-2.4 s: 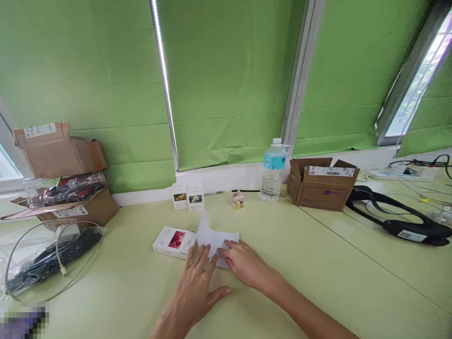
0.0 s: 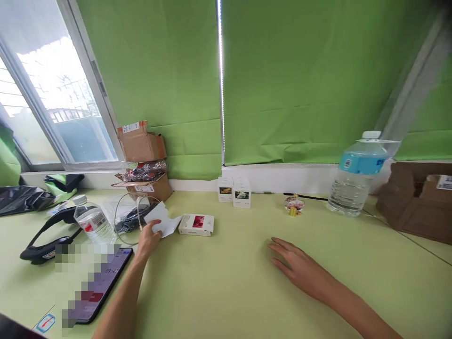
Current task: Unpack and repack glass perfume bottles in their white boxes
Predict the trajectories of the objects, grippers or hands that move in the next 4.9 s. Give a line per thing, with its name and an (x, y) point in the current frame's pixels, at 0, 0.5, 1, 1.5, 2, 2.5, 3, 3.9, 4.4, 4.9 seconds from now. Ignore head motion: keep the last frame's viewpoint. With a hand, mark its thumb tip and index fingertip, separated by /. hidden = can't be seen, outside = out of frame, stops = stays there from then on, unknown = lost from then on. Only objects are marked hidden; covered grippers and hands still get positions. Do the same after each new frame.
white perfume box with red picture: (197, 224) (197, 224) (199, 224) (210, 216) (208, 210) (209, 215) (202, 201) (176, 191) (173, 185) (173, 186)

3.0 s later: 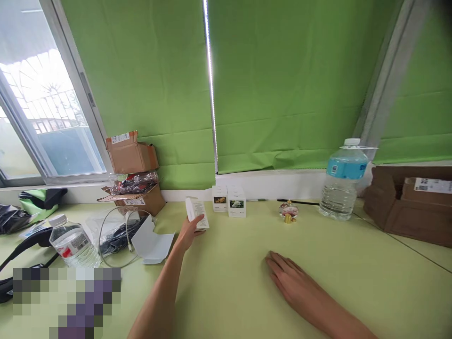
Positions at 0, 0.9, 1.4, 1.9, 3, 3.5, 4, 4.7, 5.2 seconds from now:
white perfume box with red picture: (197, 213) (169, 203) (166, 196) stops
white perfume box with green picture: (237, 203) (237, 203) (237, 203) (237, 203) (242, 226) (248, 265) (241, 258) (242, 258) (239, 252)
left hand: (201, 214)/(200, 214) (170, 212)/(165, 211) (170, 205)/(165, 206) (186, 198)/(181, 196) (242, 232)/(240, 227) (260, 274)/(244, 240) (256, 279)/(238, 241) (252, 276)/(237, 243) (248, 271)/(230, 240)

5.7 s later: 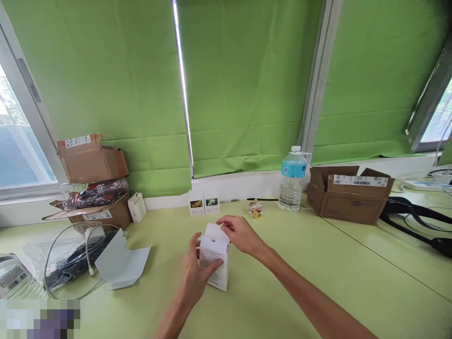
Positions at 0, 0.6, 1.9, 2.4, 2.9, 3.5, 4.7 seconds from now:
white perfume box with green picture: (215, 261) (223, 261) (212, 254) (212, 253) (212, 250) (213, 250) (198, 246)
left hand: (218, 259)/(203, 237) (215, 259)/(218, 244) (211, 262)/(204, 240) (202, 266)/(204, 252) (200, 265)/(203, 252) (200, 265)/(203, 251) (210, 258)/(213, 239)
right hand: (223, 227)/(216, 227) (228, 247)/(220, 241) (227, 252)/(227, 259) (221, 250)/(222, 257) (222, 256)/(215, 258) (221, 256)/(215, 259) (221, 247)/(221, 254)

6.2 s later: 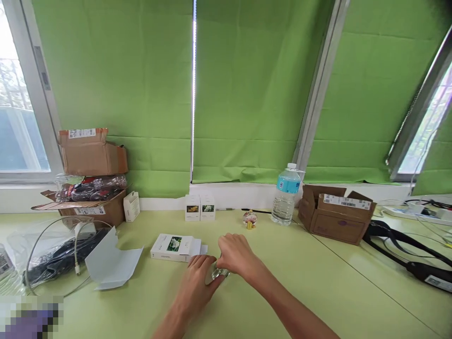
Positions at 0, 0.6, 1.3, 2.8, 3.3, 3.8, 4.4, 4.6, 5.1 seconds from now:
clear glass perfume bottle: (218, 271) (220, 268) (218, 261) (217, 261) (219, 261) (218, 262) (218, 249) (240, 234) (259, 233)
silver perfume cap: hidden hidden (233, 255) (234, 266) stops
left hand: (221, 276)/(219, 264) (217, 269)/(218, 260) (213, 265)/(211, 254) (214, 265)/(211, 257) (215, 266)/(211, 257) (215, 266)/(211, 257) (212, 260)/(206, 248) (211, 261)/(207, 257) (214, 264)/(208, 262)
right hand: (223, 261)/(223, 257) (224, 255)/(224, 258) (241, 258)/(233, 253) (245, 257)/(241, 257) (249, 271)/(244, 271) unknown

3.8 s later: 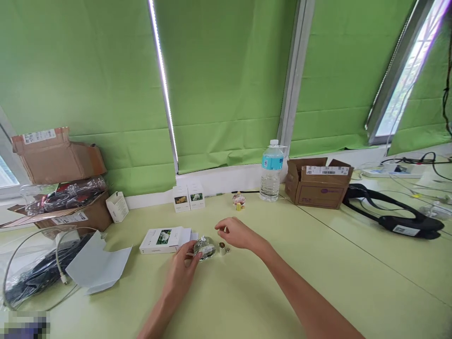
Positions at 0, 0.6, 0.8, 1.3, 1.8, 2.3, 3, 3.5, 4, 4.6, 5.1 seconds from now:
clear glass perfume bottle: (204, 248) (203, 235) (226, 217) (246, 214) (247, 208) stops
silver perfume cap: (222, 248) (222, 248) (222, 248) (222, 248) (222, 248) (222, 248) (222, 248) (222, 248) (227, 231) (249, 220) (244, 214)
left hand: (201, 252)/(199, 244) (197, 247)/(192, 237) (197, 248)/(195, 245) (200, 250)/(197, 249) (201, 252)/(198, 251) (201, 253)/(198, 252) (201, 253)/(199, 251) (202, 252)/(200, 259) (204, 255)/(202, 262) stops

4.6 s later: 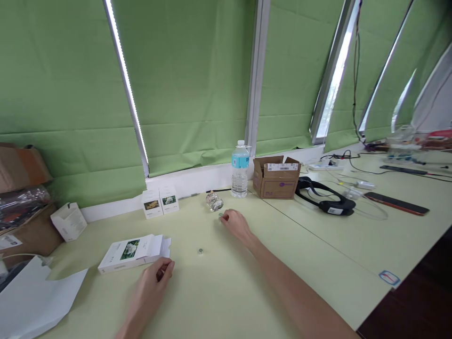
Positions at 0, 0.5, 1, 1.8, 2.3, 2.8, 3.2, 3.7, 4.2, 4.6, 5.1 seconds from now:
white perfume box with green picture: (129, 252) (129, 252) (129, 252) (129, 252) (129, 252) (129, 252) (129, 252) (133, 251) (159, 250) (157, 248) (151, 254)
small silver perfume nozzle piece: (201, 251) (201, 251) (212, 233) (223, 213) (222, 212) (222, 212) (222, 212) hidden hidden hidden hidden
white folded cardboard insert: hidden hidden hidden hidden hidden hidden hidden hidden (182, 256) (172, 238) (187, 226)
left hand: (175, 263)/(174, 271) (175, 264)/(174, 271) (175, 264)/(174, 270) (175, 265)/(174, 271) (175, 265)/(175, 272) (174, 265)/(175, 272) (169, 262)/(172, 267) (147, 265)/(131, 248) (159, 269)/(155, 245) (154, 259)/(154, 247) (151, 260)/(154, 245)
right hand: (222, 219)/(223, 222) (216, 223)/(213, 225) (211, 240)/(207, 241) (228, 220)/(225, 216) (230, 221)/(227, 224) (229, 222)/(223, 222) (227, 218)/(223, 219) (191, 242)/(188, 242) (183, 253)/(174, 246) (181, 250)/(177, 233) (203, 215)/(198, 212)

